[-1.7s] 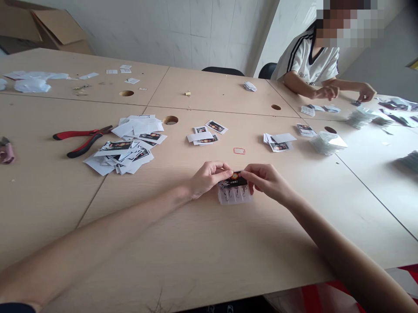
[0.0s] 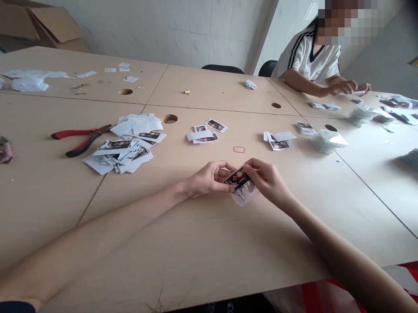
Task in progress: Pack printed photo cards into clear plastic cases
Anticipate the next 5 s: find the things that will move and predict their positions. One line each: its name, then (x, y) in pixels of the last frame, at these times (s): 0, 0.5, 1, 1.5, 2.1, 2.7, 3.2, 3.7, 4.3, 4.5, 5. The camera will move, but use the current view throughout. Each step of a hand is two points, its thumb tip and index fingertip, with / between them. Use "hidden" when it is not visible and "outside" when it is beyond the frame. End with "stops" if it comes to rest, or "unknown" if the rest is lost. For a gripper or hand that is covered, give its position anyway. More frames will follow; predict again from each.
left hand: (237, 191)/(239, 177) (240, 200)/(242, 173) (239, 176)/(242, 167) (236, 171)/(243, 166) (236, 171)/(242, 165) (235, 171)/(241, 166) (235, 169)/(238, 166) (237, 185)/(239, 164) (239, 182)/(238, 167) (239, 187)/(239, 167) (237, 179)/(242, 165)
right hand: (245, 168)/(246, 177) (246, 166)/(246, 175) (246, 164)/(245, 171) (230, 177)/(244, 173) (236, 172)/(244, 173) (241, 180)/(243, 173) (240, 179)/(242, 172) (240, 170)/(241, 172) (240, 176)/(239, 173) (241, 176)/(240, 173) (236, 172)/(241, 172)

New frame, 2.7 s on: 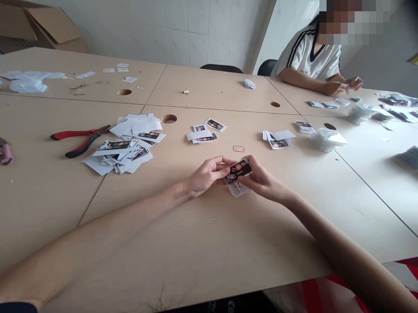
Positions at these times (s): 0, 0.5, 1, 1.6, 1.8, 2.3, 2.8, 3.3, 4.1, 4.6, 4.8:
clear plastic case with black printed label: (238, 178) (238, 179) (238, 178) (237, 181) (237, 181) (239, 180) (242, 183) (243, 185) (246, 186) (242, 177) (241, 177)
left hand: (235, 170)/(240, 165) (234, 169)/(238, 165) (237, 184)/(238, 163) (239, 182)/(237, 166) (238, 186)/(239, 166) (237, 179)/(241, 164) (238, 183)/(246, 170) (235, 183)/(244, 171) (236, 186)/(244, 172) (234, 182)/(239, 168) (233, 180)/(239, 166)
right hand: (241, 179)/(242, 172) (240, 178)/(242, 172) (239, 170)/(240, 171) (240, 175)/(239, 172) (240, 175)/(239, 172) (236, 172)/(241, 171) (231, 178)/(244, 177) (243, 164)/(249, 178) (251, 179)/(248, 179) (241, 178)/(241, 174) (233, 184)/(237, 173)

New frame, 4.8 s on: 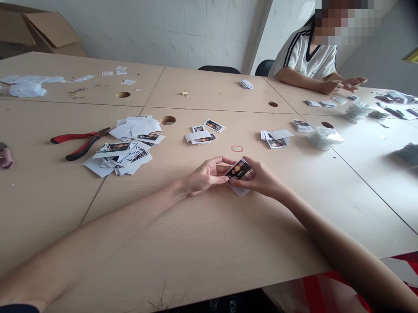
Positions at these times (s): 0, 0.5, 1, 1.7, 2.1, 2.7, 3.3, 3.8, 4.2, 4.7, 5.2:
clear plastic case with black printed label: (240, 177) (237, 178) (235, 172) (310, 134) (354, 164) (352, 167) (349, 171) stops
clear plastic case with small lures: (329, 135) (329, 135) (329, 135) (329, 135) (329, 135) (329, 135) (321, 138) (298, 123) (229, 165) (217, 163) (220, 191)
left hand: (232, 180)/(238, 165) (231, 166)/(241, 164) (234, 176)/(232, 162) (226, 163)/(230, 160) (227, 165)/(231, 165) (228, 166)/(232, 168) (227, 168)/(233, 170) (225, 163)/(229, 161) (230, 167)/(233, 159) (221, 166)/(224, 155) (226, 173)/(226, 165)
right hand: (232, 184)/(236, 172) (238, 163)/(243, 180) (247, 157)/(240, 171) (284, 152)/(298, 130) (330, 168)/(361, 157) (326, 155)/(339, 141) (321, 144)/(321, 141) (309, 118)/(301, 121) (244, 160)/(234, 163) (225, 188)/(216, 169) (231, 184)/(232, 156)

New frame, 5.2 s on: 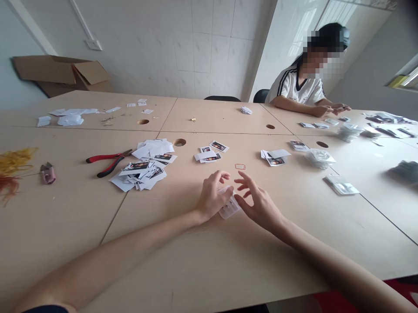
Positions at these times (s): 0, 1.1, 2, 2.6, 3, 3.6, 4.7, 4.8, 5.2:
black printed sticker card with white backing: (211, 158) (211, 158) (211, 158) (204, 156) (205, 158) (203, 147) (221, 174) (220, 175) (223, 168)
white-backed card: (205, 155) (202, 154) (215, 148) (217, 144) (217, 145) (211, 159) (213, 155) stops
left hand: (233, 188)/(232, 180) (242, 214)/(245, 213) (222, 174)/(227, 175) (203, 165)/(209, 163) (202, 167)/(211, 163) (203, 159)/(207, 161) (219, 178)/(223, 174) (220, 179)/(221, 176) (214, 168)/(213, 159)
right hand: (237, 198)/(238, 172) (215, 159)/(211, 159) (227, 151)/(220, 152) (227, 151)/(220, 147) (227, 151)/(222, 148) (211, 167)/(211, 165) (229, 174)/(228, 163) (228, 177)/(226, 163) (235, 170)/(234, 161)

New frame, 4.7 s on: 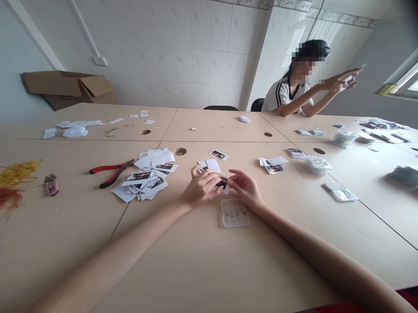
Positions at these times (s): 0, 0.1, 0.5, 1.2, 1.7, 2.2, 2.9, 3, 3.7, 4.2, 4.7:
left hand: (220, 187)/(224, 183) (221, 188)/(222, 185) (215, 177)/(214, 168) (215, 176)/(214, 177) (225, 190)/(222, 195) (225, 190)/(221, 194) (224, 187)/(221, 194) (223, 187)/(220, 194) (222, 187)/(218, 196) stops
right hand: (229, 183)/(228, 172) (228, 186)/(227, 172) (235, 179)/(234, 170) (235, 179)/(240, 173) (229, 187)/(228, 177) (227, 188)/(226, 189) (228, 189)/(227, 190) (228, 189)/(227, 190) (228, 189)/(227, 189) stops

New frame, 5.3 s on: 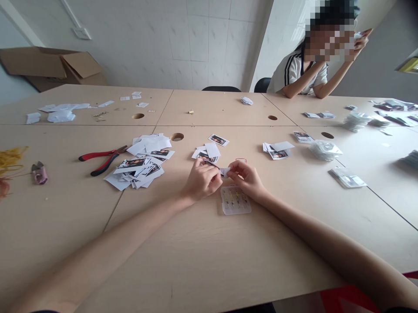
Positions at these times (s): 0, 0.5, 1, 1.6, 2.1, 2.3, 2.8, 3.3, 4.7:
black printed sticker card with white backing: (219, 170) (218, 167) (217, 166) (217, 166) (218, 164) (221, 161) (224, 160) (226, 161) (229, 170)
left hand: (218, 174)/(214, 183) (218, 174)/(214, 183) (218, 175)/(214, 183) (217, 175)/(214, 183) (217, 175)/(214, 184) (217, 175)/(214, 183) (217, 175)/(213, 184) (216, 175)/(213, 184) (216, 183)/(211, 190)
right hand: (229, 174)/(229, 173) (230, 172)/(231, 172) (230, 172)/(232, 170) (231, 169)/(232, 168) (236, 165)/(236, 164) (238, 164)/(238, 163) (241, 161)/(242, 162) (243, 160)/(245, 161) (250, 158)/(254, 159)

